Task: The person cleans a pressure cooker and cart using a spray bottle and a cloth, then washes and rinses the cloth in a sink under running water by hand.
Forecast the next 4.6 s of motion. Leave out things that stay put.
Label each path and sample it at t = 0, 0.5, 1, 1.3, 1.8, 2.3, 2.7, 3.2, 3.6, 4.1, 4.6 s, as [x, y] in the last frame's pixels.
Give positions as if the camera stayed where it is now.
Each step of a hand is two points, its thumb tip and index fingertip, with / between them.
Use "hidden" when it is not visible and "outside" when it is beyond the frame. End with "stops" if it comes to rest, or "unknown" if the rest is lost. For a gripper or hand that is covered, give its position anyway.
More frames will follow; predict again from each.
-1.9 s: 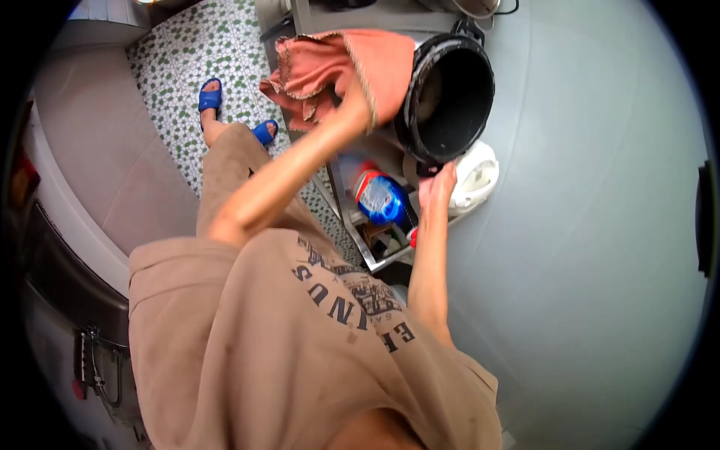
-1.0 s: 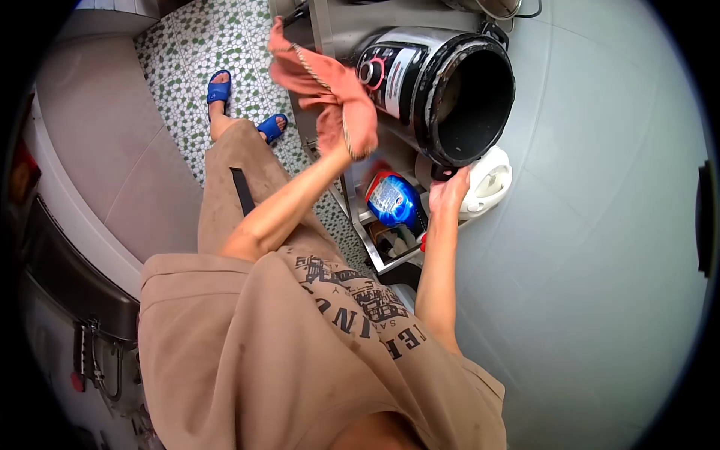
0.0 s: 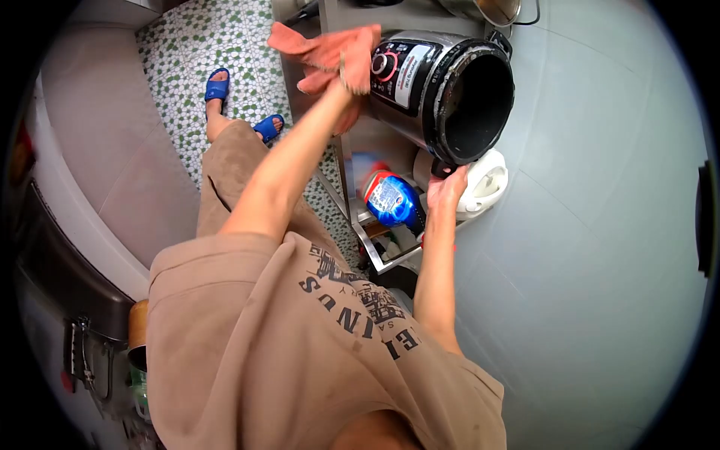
orange cloth: [335, 58] [330, 97] [342, 19] [320, 41] [402, 195] [352, 125] [347, 59] [331, 19] [327, 44] [344, 112] [339, 146]
left hand: [365, 43]/[374, 39] [361, 110]/[356, 105] [368, 44]/[362, 33] [341, 55]/[342, 41] [409, 284]/[423, 207] [328, 77]/[336, 50] [328, 59]/[317, 22] [324, 26]/[315, 12] [324, 70]/[324, 60] [319, 40]/[308, 25] [337, 37]/[318, 30]
right hand: [469, 160]/[459, 149] [469, 157]/[460, 148] [470, 158]/[460, 150] [474, 154]/[464, 146] [404, 185]/[430, 159] [384, 171]/[402, 171] [324, 66]/[359, 60] [346, 27]/[375, 19] [324, 42]/[344, 18] [332, 104]/[352, 78] [335, 127]/[355, 104]

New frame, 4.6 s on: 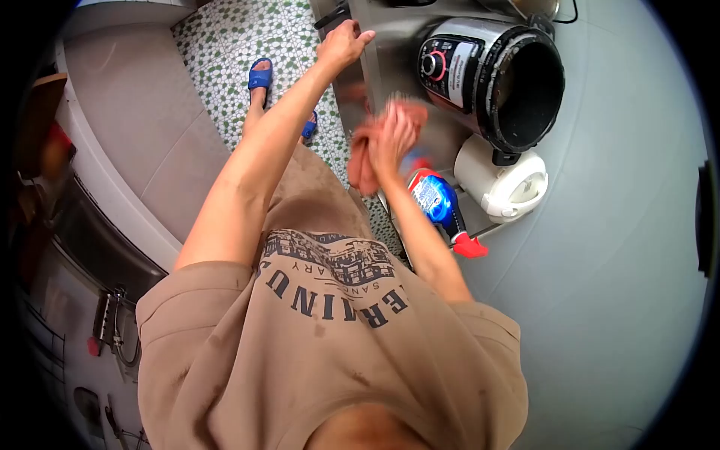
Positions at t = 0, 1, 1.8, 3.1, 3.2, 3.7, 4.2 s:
orange cloth: [380, 141] [401, 196] [498, 82] [473, 135] [475, 146] [510, 186] [529, 163]
left hand: [377, 32]/[358, 23] [425, 177]/[424, 133] [514, 49]/[520, 19] [445, 112]/[479, 128] [431, 132]/[458, 154] [568, 40]/[560, 32] [557, 44]/[554, 44]
right hand: [377, 121]/[397, 100] [428, 189]/[436, 156] [493, 139]/[508, 143] [468, 176]/[468, 174] [487, 197]/[486, 194] [524, 170]/[535, 172] [565, 158]/[569, 163]

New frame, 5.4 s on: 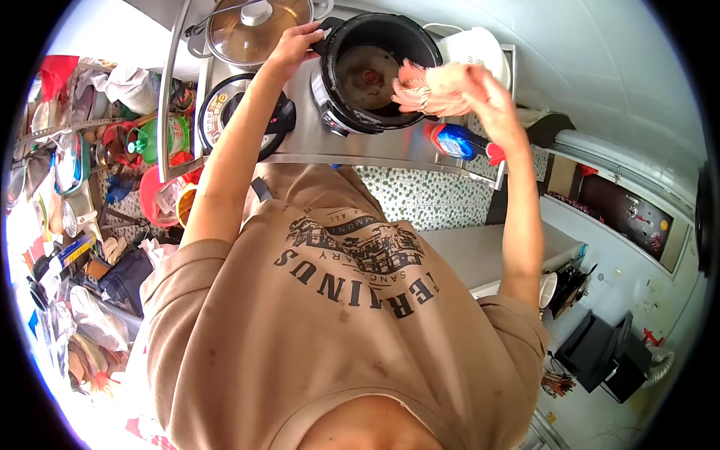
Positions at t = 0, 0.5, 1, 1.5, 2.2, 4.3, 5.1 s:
orange cloth: [433, 90] [505, 133] [397, 155] [423, 258] [377, 394] [366, 357] [366, 357]
chrome flexible faucet spray head: hidden hidden hidden [424, 396] hidden [376, 363] [378, 355]
left hand: [322, 32]/[323, 26] [321, 34]/[323, 28] [308, 47]/[315, 30] [404, 244]/[424, 232] [378, 358]/[377, 354] [399, 366]/[401, 363] [362, 334]/[362, 334]
right hand: [464, 90]/[461, 72] [594, 159]/[575, 109] [414, 174]/[415, 158] [452, 308]/[466, 288] [375, 410]/[375, 406] [383, 366]/[384, 372] [384, 363]/[387, 361]

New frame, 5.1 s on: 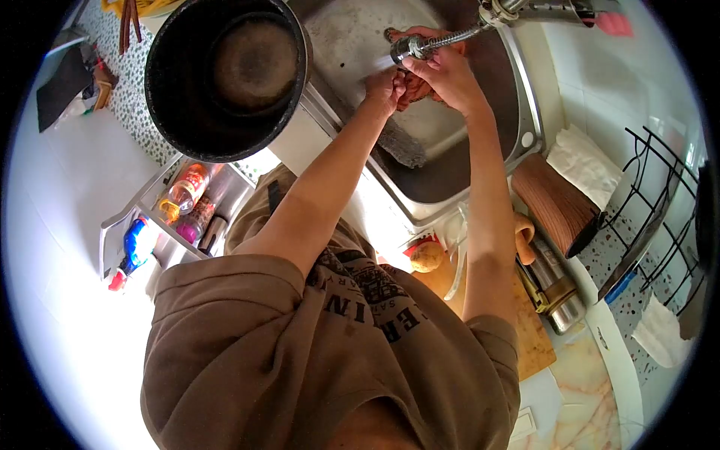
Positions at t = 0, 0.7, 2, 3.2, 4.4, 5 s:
orange cloth: [419, 79] [419, 79] [431, 63] [460, 85] stops
chrome flexible faucet spray head: [407, 49] [418, 38] [452, 57] [459, 75] [456, 66] [457, 66]
left hand: [393, 66]/[393, 67] [353, 75]/[346, 66] [459, 78]/[459, 65] [397, 124]/[397, 120] [396, 146]/[393, 144] [424, 50]/[432, 55]
right hand: [402, 63]/[405, 36] [406, 46]/[419, 23] [441, 68]/[453, 48] [444, 92]/[464, 63] [441, 85]/[468, 57] [439, 82]/[455, 57]

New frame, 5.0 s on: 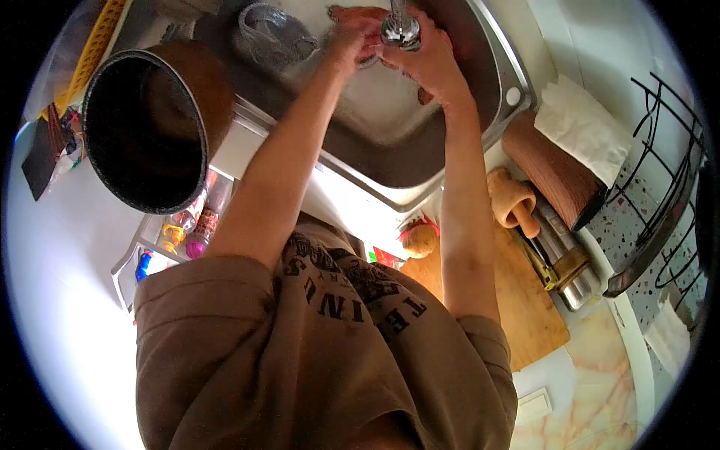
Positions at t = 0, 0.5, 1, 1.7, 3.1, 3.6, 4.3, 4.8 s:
orange cloth: [388, 34] [388, 34] [388, 34] [388, 34] [388, 34] [388, 34] [388, 34] [401, 65]
chrome flexible faucet spray head: [399, 30] [377, 6] [377, 6] [377, 6] [388, 23] [371, 8] [326, 27] [431, 26]
left hand: [367, 19]/[380, 23] outside [383, 6]/[384, 15] [361, 3]/outside [400, 35]/[396, 5] [392, 14]/outside outside/[366, 8] [387, 37]/[396, 32]
right hand: [381, 55]/[396, 20] outside outside outside [378, 6]/[359, 1] [364, 7]/[347, 6] [313, 39]/[329, 13] [410, 38]/[427, 6]

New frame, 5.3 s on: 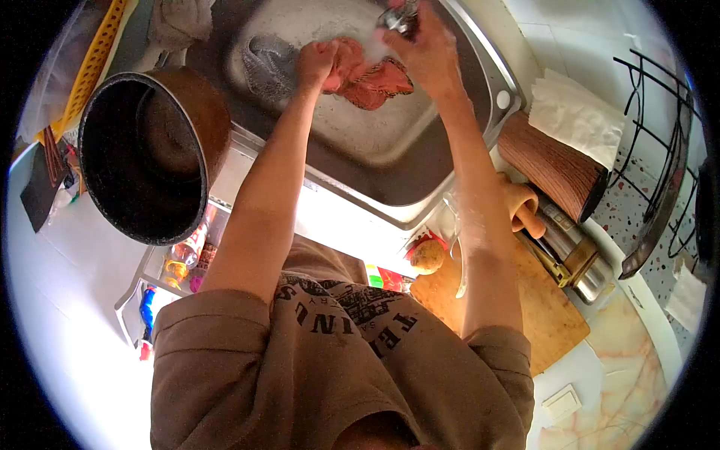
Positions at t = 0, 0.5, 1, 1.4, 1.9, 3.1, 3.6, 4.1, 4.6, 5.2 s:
orange cloth: [366, 77] [368, 86] [377, 84] [340, 78] [337, 71] [325, 28] [351, 21] [390, 88] [374, 63] [405, 108]
gray mesh scrubbing cloth: [270, 67] [260, 66] [264, 48] [264, 48] [264, 48] [264, 48] [264, 48] [264, 48] [264, 48] hidden
chrome flexible faucet spray head: [399, 20] [381, 32] [407, 36] [364, 19] stops
left hand: [340, 45]/[331, 51] [261, 43]/[250, 33] [396, 89]/[389, 62] [338, 64]/[321, 47] [334, 50]/[329, 45] [337, 46]/[331, 26] [336, 3]/[320, 1] [399, 122]/[391, 104] [346, 43]/[334, 37] [276, 32]/[284, 27]
right hand: [388, 37]/[404, 9] [358, 44]/[375, 17] [387, 52]/[403, 20] [348, 65]/[350, 50] [340, 53]/[344, 42] [339, 62]/[354, 44] [371, 19]/[376, 11] [378, 51]/[346, 50] [424, 53]/[409, 50] [467, 112]/[480, 100]

